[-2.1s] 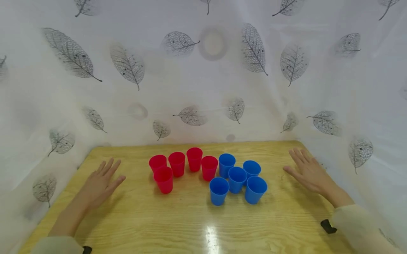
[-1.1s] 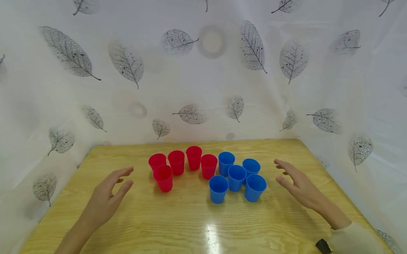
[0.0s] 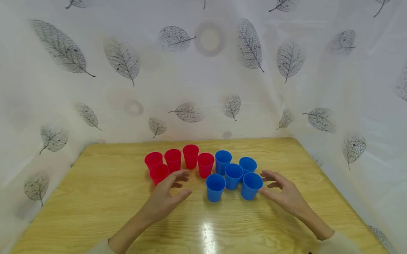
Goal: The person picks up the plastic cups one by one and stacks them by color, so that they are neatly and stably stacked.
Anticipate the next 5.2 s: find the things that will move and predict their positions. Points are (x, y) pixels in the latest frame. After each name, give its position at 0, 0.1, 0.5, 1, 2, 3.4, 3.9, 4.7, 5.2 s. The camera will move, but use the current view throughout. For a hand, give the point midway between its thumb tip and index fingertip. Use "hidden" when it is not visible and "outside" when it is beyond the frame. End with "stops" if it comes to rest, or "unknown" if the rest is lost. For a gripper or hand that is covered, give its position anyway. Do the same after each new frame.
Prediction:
blue plastic cup: (251, 186) (251, 186) (251, 186) (252, 186) (252, 186) (244, 166) (226, 169) (216, 178) (216, 181)
blue plastic cup: (215, 188) (215, 188) (215, 188) (215, 188) (215, 187) (213, 190) (214, 191) (213, 196) (214, 197)
left hand: (190, 182) (194, 182) (206, 186) (213, 185) stops
right hand: (260, 180) (259, 181) (259, 182) (253, 183) (251, 184) (244, 162) (226, 166) (216, 177) (216, 181)

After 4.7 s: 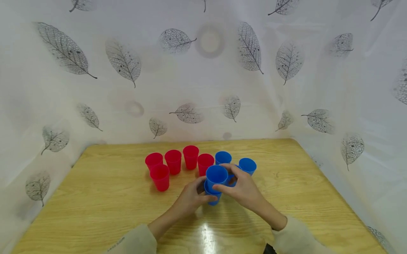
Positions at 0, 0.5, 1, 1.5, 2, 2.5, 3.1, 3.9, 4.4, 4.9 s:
right hand: (216, 177) (215, 181) (216, 184) (220, 181) (238, 173) (258, 165) (254, 167) (247, 166) (247, 166) (253, 162)

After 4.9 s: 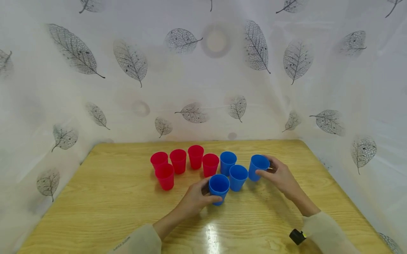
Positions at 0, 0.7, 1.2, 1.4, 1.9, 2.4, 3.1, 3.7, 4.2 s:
blue plastic cup: (258, 167) (257, 158) (243, 163) (239, 164) (228, 169) (224, 173) (222, 178) (220, 181) (221, 181)
right hand: (259, 163) (259, 155) (245, 160) (240, 162) (228, 166) (223, 169) (222, 177) (223, 178) (239, 168)

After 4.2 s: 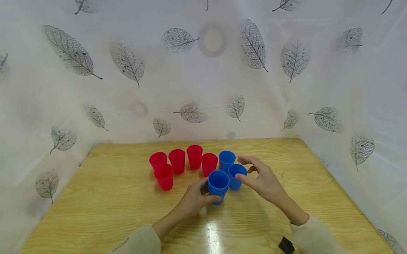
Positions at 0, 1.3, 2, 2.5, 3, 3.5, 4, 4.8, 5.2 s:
blue plastic cup: (237, 177) (237, 177) (234, 176) (235, 176) (240, 171) (244, 164) (244, 162) (227, 161) (223, 164)
right hand: (237, 167) (241, 172) (236, 173) (236, 173) (243, 168) (248, 160) (247, 157) (231, 157) (224, 161)

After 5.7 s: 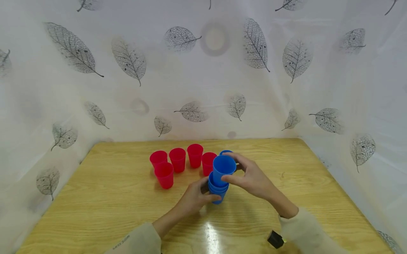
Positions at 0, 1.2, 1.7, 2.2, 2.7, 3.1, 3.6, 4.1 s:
right hand: (222, 166) (226, 168) (237, 155) (235, 159) (229, 158) stops

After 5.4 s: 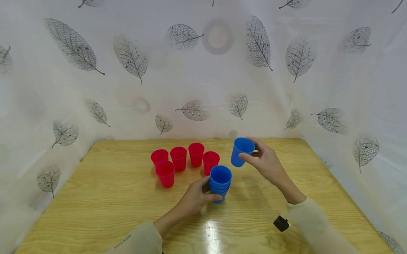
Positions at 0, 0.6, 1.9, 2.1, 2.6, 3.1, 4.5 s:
blue plastic cup: (242, 152) (242, 150) (226, 161) (226, 162) (225, 163) (224, 166) (224, 169)
right hand: (242, 147) (244, 145) (225, 158) (225, 158) (223, 159) (223, 163) (224, 167)

